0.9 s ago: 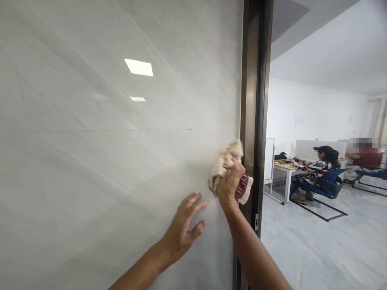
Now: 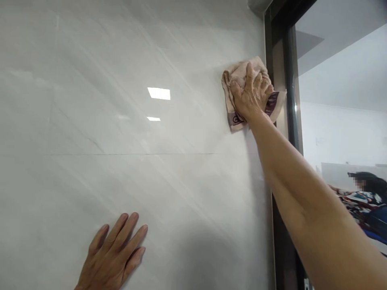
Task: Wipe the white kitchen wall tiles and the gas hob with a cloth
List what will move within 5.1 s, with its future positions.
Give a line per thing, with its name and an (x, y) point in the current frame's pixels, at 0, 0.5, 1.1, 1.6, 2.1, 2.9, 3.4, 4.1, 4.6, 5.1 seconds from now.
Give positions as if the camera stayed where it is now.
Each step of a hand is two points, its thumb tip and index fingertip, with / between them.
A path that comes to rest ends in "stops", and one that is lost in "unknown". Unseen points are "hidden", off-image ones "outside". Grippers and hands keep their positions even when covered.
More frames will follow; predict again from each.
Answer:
beige cloth with purple band: (250, 93) (137, 129) (225, 93) (280, 70) (286, 180) (283, 97) (287, 137) (261, 237) (232, 111) (171, 209)
left hand: (143, 246)/(149, 229) (142, 246)/(147, 230) (142, 245)/(148, 228) (142, 244)/(145, 228) (141, 242)/(144, 228) (142, 241)/(147, 228) (139, 242)/(144, 227) (139, 241)/(145, 230) (142, 244)/(148, 231) (139, 243)/(138, 233)
right hand: (232, 81)/(249, 76) (114, 145)/(111, 116) unknown

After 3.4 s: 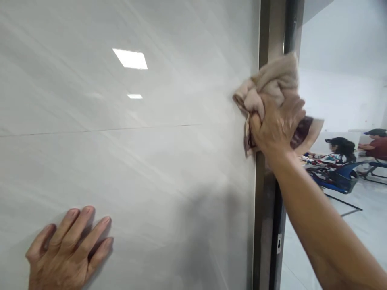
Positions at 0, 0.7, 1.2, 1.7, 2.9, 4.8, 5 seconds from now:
beige cloth with purple band: (275, 101) (240, 208) (208, 65) (134, 198) (215, 240) (22, 14) outside
left hand: (109, 232)/(107, 219) (110, 231)/(111, 221) (110, 235)/(113, 222) (107, 234)/(102, 226) (104, 243)/(101, 225) outside outside
right hand: (253, 115)/(258, 98) (233, 216)/(240, 197) (177, 69)/(194, 39) (130, 218)/(117, 183) (210, 259)/(198, 255) outside outside

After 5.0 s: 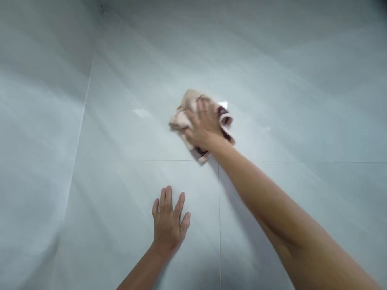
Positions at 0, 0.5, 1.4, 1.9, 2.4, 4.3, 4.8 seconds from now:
beige cloth with purple band: (201, 125) (224, 126) (276, 148) (275, 124) (277, 126) (184, 138) (330, 98)
right hand: (184, 130)/(188, 110) (206, 129)/(207, 111) (256, 144)/(237, 138) (257, 122)/(239, 117) (259, 127)/(239, 120) (168, 147)/(164, 137) (311, 85)/(332, 69)

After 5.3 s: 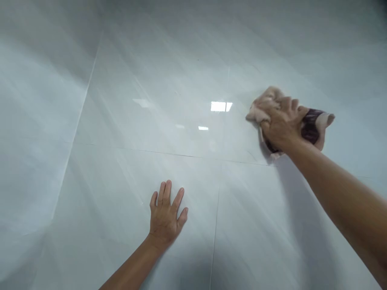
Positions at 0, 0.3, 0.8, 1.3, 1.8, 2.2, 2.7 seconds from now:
beige cloth with purple band: (287, 123) (284, 148) (292, 144) (289, 131) (284, 132) (292, 146) (289, 172)
right hand: (263, 117)/(261, 107) (260, 143)/(246, 133) (267, 136)/(248, 130) (267, 127)/(249, 123) (261, 129)/(245, 125) (264, 144)/(250, 137) (269, 161)/(249, 152)

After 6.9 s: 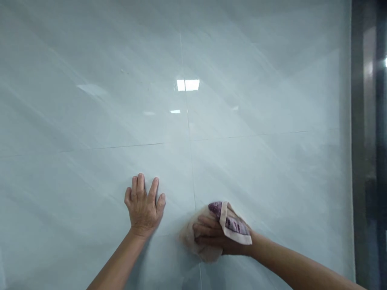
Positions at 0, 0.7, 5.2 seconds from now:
beige cloth with purple band: (215, 230) (279, 173) outside
left hand: (162, 192)/(157, 178) (165, 193)/(159, 177) (168, 201)/(165, 183)
right hand: (212, 244)/(196, 238) (257, 171)/(271, 157) outside

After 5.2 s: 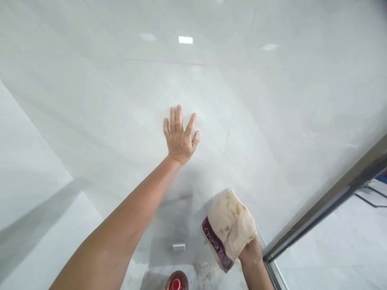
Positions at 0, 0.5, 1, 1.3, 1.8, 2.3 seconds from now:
beige cloth with purple band: (229, 228) (214, 199) (193, 112) (226, 169) (224, 68) (109, 18)
left hand: (199, 134)/(195, 118) (215, 190)/(203, 181) (213, 117)/(202, 102) (237, 182)/(247, 164) (250, 74)/(245, 36) outside
right hand: (248, 222)/(238, 209) (231, 201)/(210, 190) (278, 108)/(283, 93) (273, 112)/(283, 94) (271, 114)/(283, 95) (271, 114)/(288, 94)

